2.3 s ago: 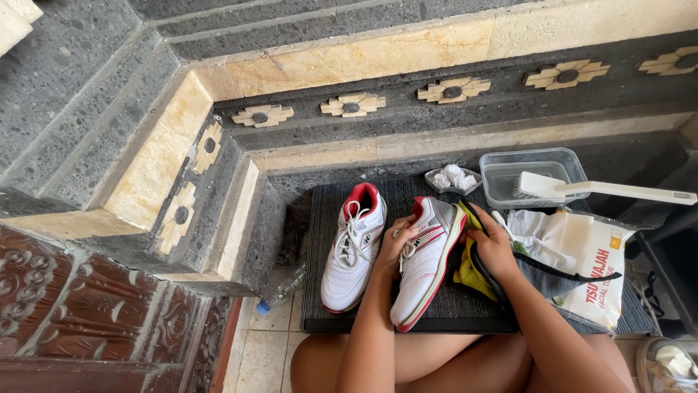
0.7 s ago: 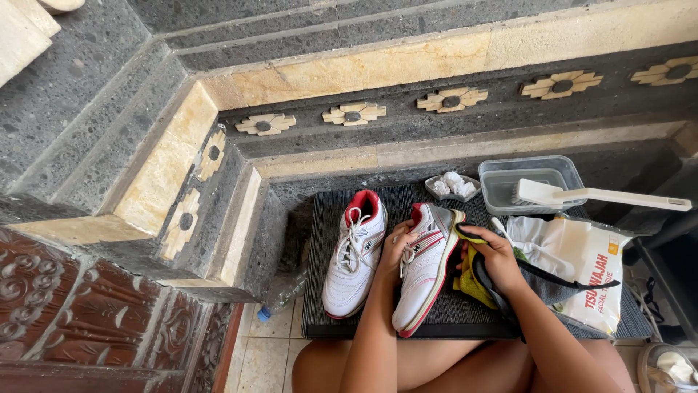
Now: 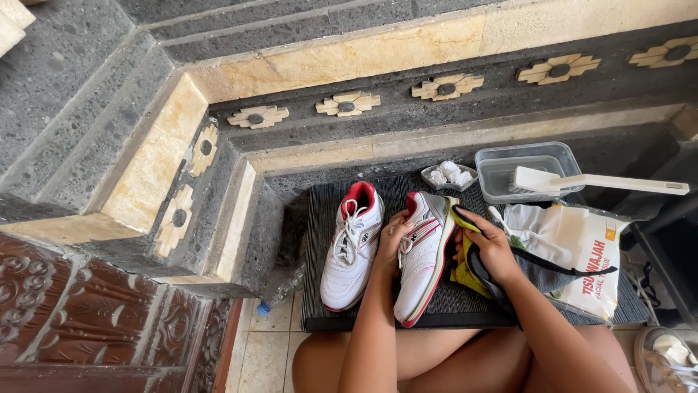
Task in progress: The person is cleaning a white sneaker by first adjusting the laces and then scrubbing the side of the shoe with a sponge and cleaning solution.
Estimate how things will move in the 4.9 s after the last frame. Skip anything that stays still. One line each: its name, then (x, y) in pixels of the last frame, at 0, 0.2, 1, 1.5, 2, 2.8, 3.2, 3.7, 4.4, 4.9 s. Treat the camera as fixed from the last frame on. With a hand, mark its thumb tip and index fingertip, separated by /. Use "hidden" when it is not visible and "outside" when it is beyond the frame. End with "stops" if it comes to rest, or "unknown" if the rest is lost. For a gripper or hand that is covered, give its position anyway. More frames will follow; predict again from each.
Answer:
gray and yellow cleaning cloth: (497, 262) (497, 263) (497, 265) (498, 264) (498, 265) (511, 268) (505, 265) (500, 258) (507, 260) (509, 256)
left hand: (416, 224)/(417, 225) (415, 223)/(413, 227) (417, 222)/(412, 228) (418, 222)/(413, 227) (416, 221)/(411, 228) (412, 221)/(407, 228) (416, 223)/(409, 231) (404, 211)/(412, 213) (383, 210)/(413, 211) (390, 204)/(417, 208)
right hand: (468, 229)/(456, 211) (469, 231)/(455, 218) (471, 228)/(457, 216) (470, 230)/(458, 217) (467, 233)/(455, 221) (452, 254)/(429, 244) (459, 232)/(431, 216) (456, 218)/(430, 208) (434, 244)/(409, 244) (437, 236)/(412, 235)

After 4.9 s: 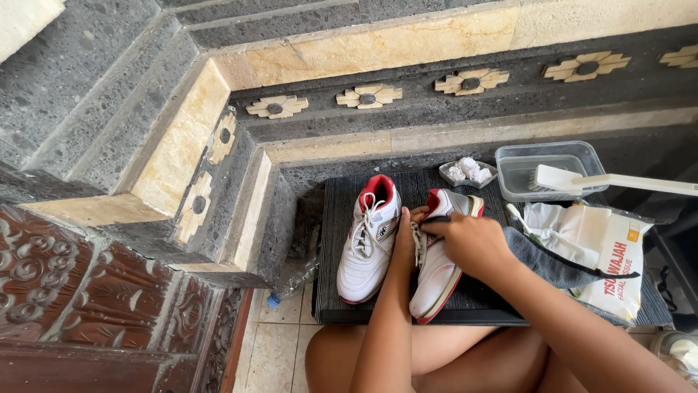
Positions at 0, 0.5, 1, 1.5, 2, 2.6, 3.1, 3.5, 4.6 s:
left hand: (404, 202)/(430, 207) (409, 193)/(433, 211) (412, 198)/(433, 204) (410, 185)/(429, 209) (410, 200)/(431, 200) (420, 212)/(435, 206) (420, 218)/(435, 211) stops
right hand: (454, 235)/(427, 233) (467, 218)/(443, 217) (468, 213)/(447, 215) (463, 228)/(439, 226) (464, 204)/(441, 194) (476, 216)/(455, 205) (486, 246)/(464, 238) (479, 222)/(458, 212) (471, 213)/(454, 204)

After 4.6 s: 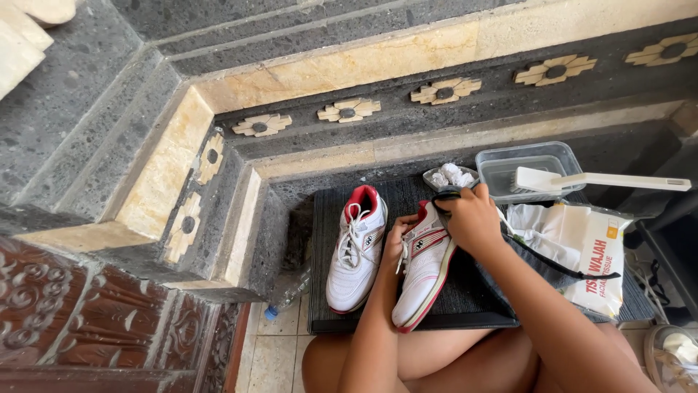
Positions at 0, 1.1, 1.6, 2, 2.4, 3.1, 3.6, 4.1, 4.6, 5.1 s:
gray and yellow cleaning cloth: (509, 254) (519, 261) (525, 263) (525, 270) (520, 267) (507, 277) (510, 274) (504, 276) (509, 273) (514, 276)
right hand: (456, 216)/(439, 208) (471, 225)/(451, 217) (475, 234)/(456, 222) (485, 242)/(464, 227) (471, 235)/(455, 221) (455, 305)/(423, 299) (462, 288)/(439, 266) (450, 312)/(432, 302) (469, 293)/(444, 283) (468, 283)/(450, 266)

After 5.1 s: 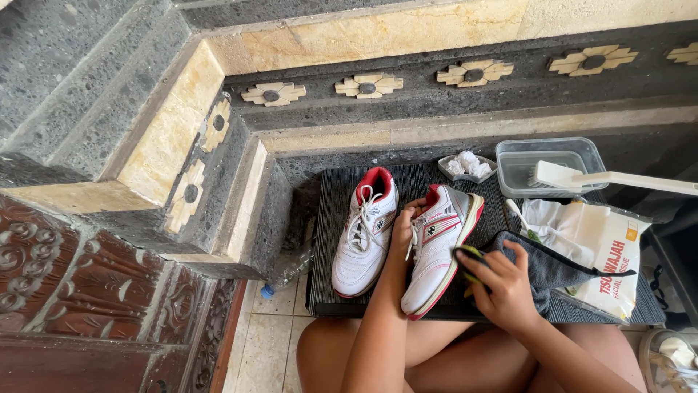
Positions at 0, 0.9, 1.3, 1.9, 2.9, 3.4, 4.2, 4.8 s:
right hand: (477, 274)/(460, 255) (461, 301)/(441, 293) (461, 299)/(444, 281) (463, 298)/(446, 280) (468, 284)/(451, 265) (447, 301)/(427, 296) (451, 293)/(426, 287) (445, 302)/(423, 295)

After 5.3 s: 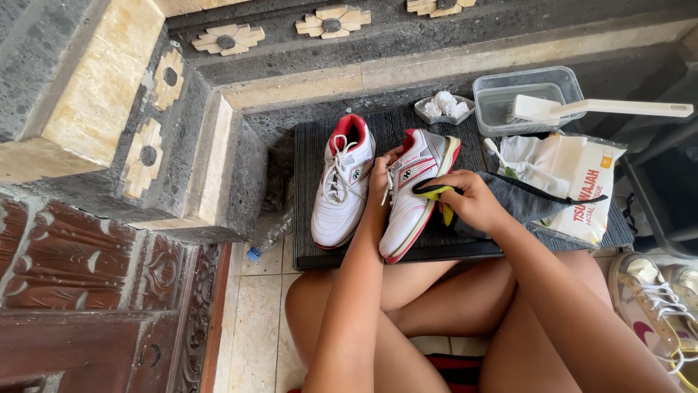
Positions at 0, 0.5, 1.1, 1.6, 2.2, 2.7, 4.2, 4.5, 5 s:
gray and yellow cleaning cloth: (505, 201) (510, 202) (500, 212) (499, 210) (505, 214) (492, 221) (503, 207) stops
right hand: (440, 196)/(418, 190) (453, 222)/(427, 202) (444, 242)/(410, 240) (446, 234)/(416, 228) (454, 230)/(414, 217) (410, 245)/(385, 255) (466, 199)/(439, 192) (466, 202)/(440, 203) (457, 215)/(438, 193)

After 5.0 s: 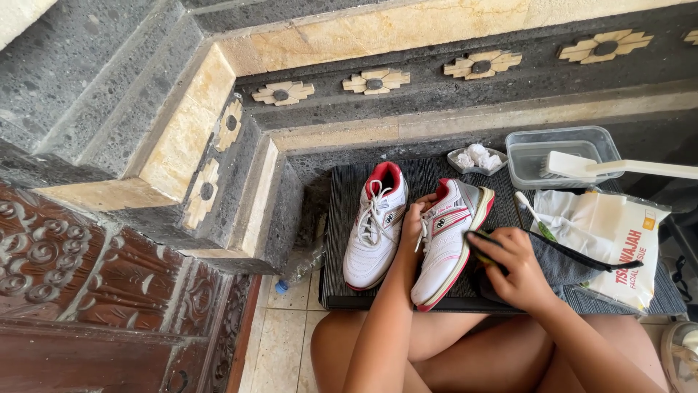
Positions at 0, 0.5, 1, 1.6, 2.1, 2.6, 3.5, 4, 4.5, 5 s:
gray and yellow cleaning cloth: (539, 261) (537, 261) (537, 261) (526, 257) (525, 260) (527, 258) (525, 245) (532, 254) (535, 252) (541, 257)
right hand: (488, 263)/(469, 239) (484, 268)/(456, 238) (478, 271)/(444, 240) (476, 226)/(445, 214) (475, 231)/(445, 222) (489, 210)/(462, 196) (482, 196)/(461, 189) (506, 237)/(474, 231) (490, 218)/(467, 206) (501, 254)/(471, 228)

